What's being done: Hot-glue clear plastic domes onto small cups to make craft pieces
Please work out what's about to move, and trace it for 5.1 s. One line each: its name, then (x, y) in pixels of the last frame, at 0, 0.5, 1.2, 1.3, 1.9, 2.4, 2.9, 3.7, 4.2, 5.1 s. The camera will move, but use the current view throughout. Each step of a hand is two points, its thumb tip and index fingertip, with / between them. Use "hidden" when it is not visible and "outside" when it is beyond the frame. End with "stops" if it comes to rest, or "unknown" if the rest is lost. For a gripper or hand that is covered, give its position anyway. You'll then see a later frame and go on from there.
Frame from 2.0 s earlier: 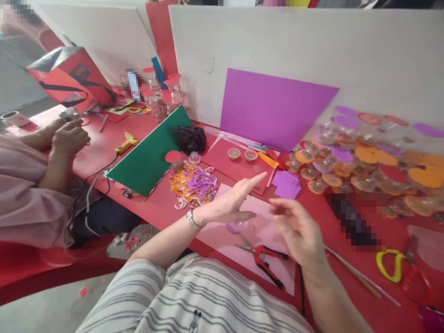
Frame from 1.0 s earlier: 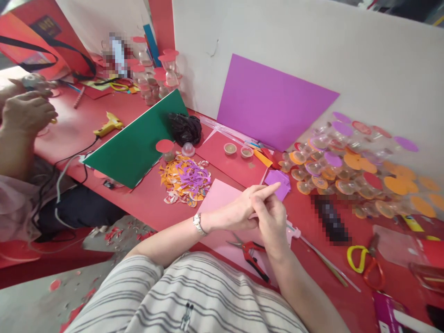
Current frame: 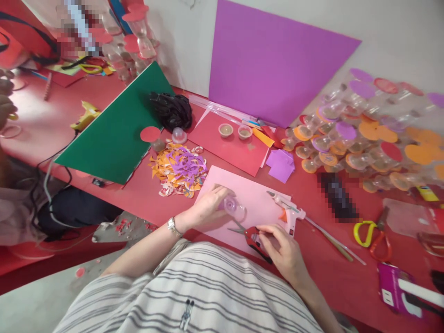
clear plastic cup with purple base: (230, 203) (241, 183) (245, 196) (248, 198) (246, 195) (243, 194) (243, 193) (242, 197) stops
clear plastic dome cup: (237, 211) (247, 181) (251, 200) (254, 203) (260, 200) (253, 195) (255, 192) (252, 199) (256, 196) (265, 197)
left hand: (233, 213)/(236, 196) (249, 189)/(254, 177) (247, 207)/(255, 188) (247, 207)/(257, 184) (253, 211)/(254, 184) (251, 205)/(255, 189) (250, 203)/(255, 187) (252, 209)/(256, 198) (251, 203)/(254, 190) (250, 209)/(254, 195)
right hand: (261, 234)/(256, 231) (255, 237)/(254, 223) (258, 219)/(270, 197) (248, 213)/(267, 187) (250, 205)/(263, 180) (243, 202)/(254, 176) (243, 198)/(257, 174) (242, 205)/(241, 184) (245, 197)/(247, 178) (270, 194)/(263, 180)

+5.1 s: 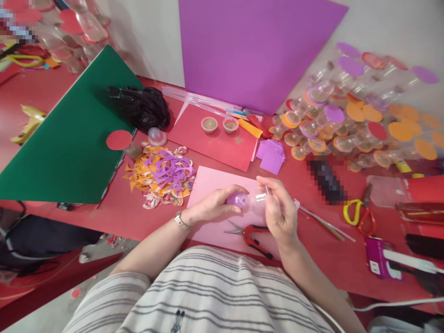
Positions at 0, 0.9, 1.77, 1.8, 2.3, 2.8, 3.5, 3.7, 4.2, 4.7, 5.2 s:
clear plastic cup with purple base: (238, 200) (236, 199) (235, 198) (234, 198) (234, 199) (238, 199) (234, 198) (234, 198) (233, 199) (232, 199) (231, 194)
clear plastic dome cup: (259, 200) (248, 203) (250, 202) (249, 202) (247, 202) (272, 206) (248, 201) (247, 201) (245, 202) (245, 202) (244, 196)
right hand: (264, 196)/(256, 181) (239, 206)/(238, 186) (237, 217)/(246, 180) (237, 216)/(245, 181) (237, 211)/(240, 187) (260, 218)/(270, 180) (237, 211)/(245, 182) (236, 210)/(243, 182) (235, 211)/(240, 184) (234, 211)/(240, 184) (260, 219)/(280, 182)

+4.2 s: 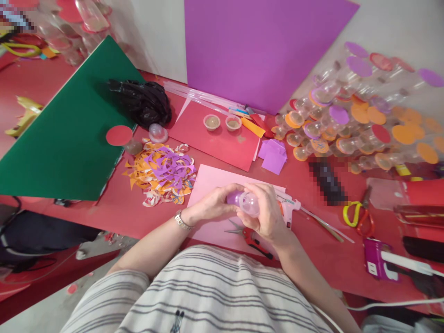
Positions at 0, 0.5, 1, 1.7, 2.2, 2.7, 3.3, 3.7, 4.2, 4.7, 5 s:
clear plastic cup with purple base: (234, 198) (234, 198) (233, 193) (232, 191) (233, 194) (234, 190) (235, 192) (233, 188) (236, 192) stops
clear plastic dome cup: (248, 202) (248, 202) (246, 196) (244, 193) (251, 200) (256, 202) (257, 201) (250, 192) (252, 196) (250, 197) (249, 192)
left hand: (246, 211)/(248, 193) (245, 212)/(247, 196) (244, 207)/(245, 189) (243, 206)/(245, 187) (244, 207)/(245, 190) (246, 207)/(244, 181) (246, 211)/(247, 181) (245, 203)/(240, 181) (246, 204)/(241, 186) (245, 206)/(244, 185) (247, 204)/(246, 184)
right hand: (238, 211)/(244, 184) (236, 211)/(243, 183) (264, 220)/(285, 183) (272, 195)/(279, 186) (247, 215)/(263, 183) (247, 210)/(258, 184) (251, 211)/(259, 185) (312, 204)/(320, 197) (283, 215)/(293, 217) (288, 209)/(298, 212) (288, 206)/(294, 203)

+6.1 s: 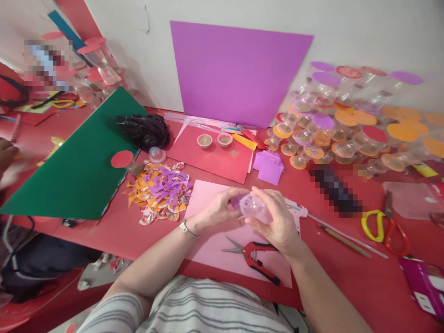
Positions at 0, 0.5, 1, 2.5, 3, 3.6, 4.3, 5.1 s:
clear plastic dome cup: (255, 207) (249, 208) (250, 205) (252, 211) (254, 211) (258, 210) (268, 207) (253, 209)
left hand: (246, 212)/(249, 195) (249, 215)/(248, 201) (248, 212)/(247, 199) (249, 216)/(251, 206) (250, 217)/(251, 209) (251, 218)/(251, 206) stops
right hand: (245, 218)/(252, 186) (242, 219)/(248, 188) (241, 224)/(253, 186) (242, 223)/(251, 194) (244, 224)/(252, 192) (252, 225)/(258, 193) (271, 221)/(275, 188) (245, 221)/(253, 192)

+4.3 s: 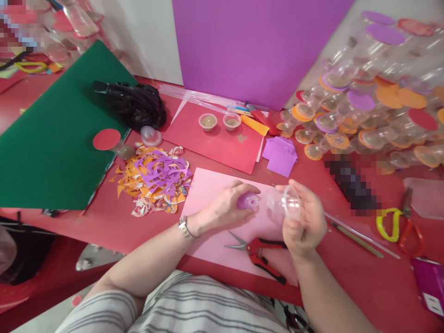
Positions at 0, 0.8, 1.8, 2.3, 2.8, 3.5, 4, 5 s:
clear plastic dome cup: (284, 205) (266, 207) (264, 208) (267, 209) stops
left hand: (255, 212)/(259, 195) (255, 213)/(259, 197) (250, 210)/(255, 200) (246, 210)/(257, 197) (251, 214)/(254, 203) stops
right hand: (288, 222)/(294, 183) (255, 219)/(267, 186) (251, 216)/(261, 186) (253, 223)/(269, 182) (255, 218)/(254, 189) stops

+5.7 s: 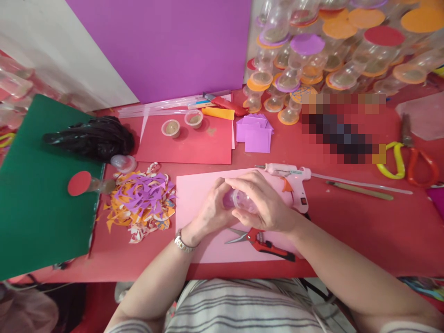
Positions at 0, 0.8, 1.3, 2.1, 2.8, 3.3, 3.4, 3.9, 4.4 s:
clear plastic dome cup: (243, 201) (234, 205) (230, 206) (237, 190) (231, 196) stops
left hand: (245, 207)/(241, 187) (246, 207)/(243, 196) (247, 206)/(243, 191) (209, 198)/(219, 166) (216, 191)/(221, 165) (220, 199)/(223, 164) (221, 202)/(226, 166) (236, 200)/(241, 183) (233, 199)/(236, 193)
right hand: (233, 214)/(224, 179) (234, 218)/(227, 179) (232, 217)/(223, 178) (234, 198)/(234, 166) (222, 252)/(206, 209) (230, 232)/(220, 191) (238, 210)/(236, 170) (230, 205)/(226, 174) (231, 203)/(226, 176)

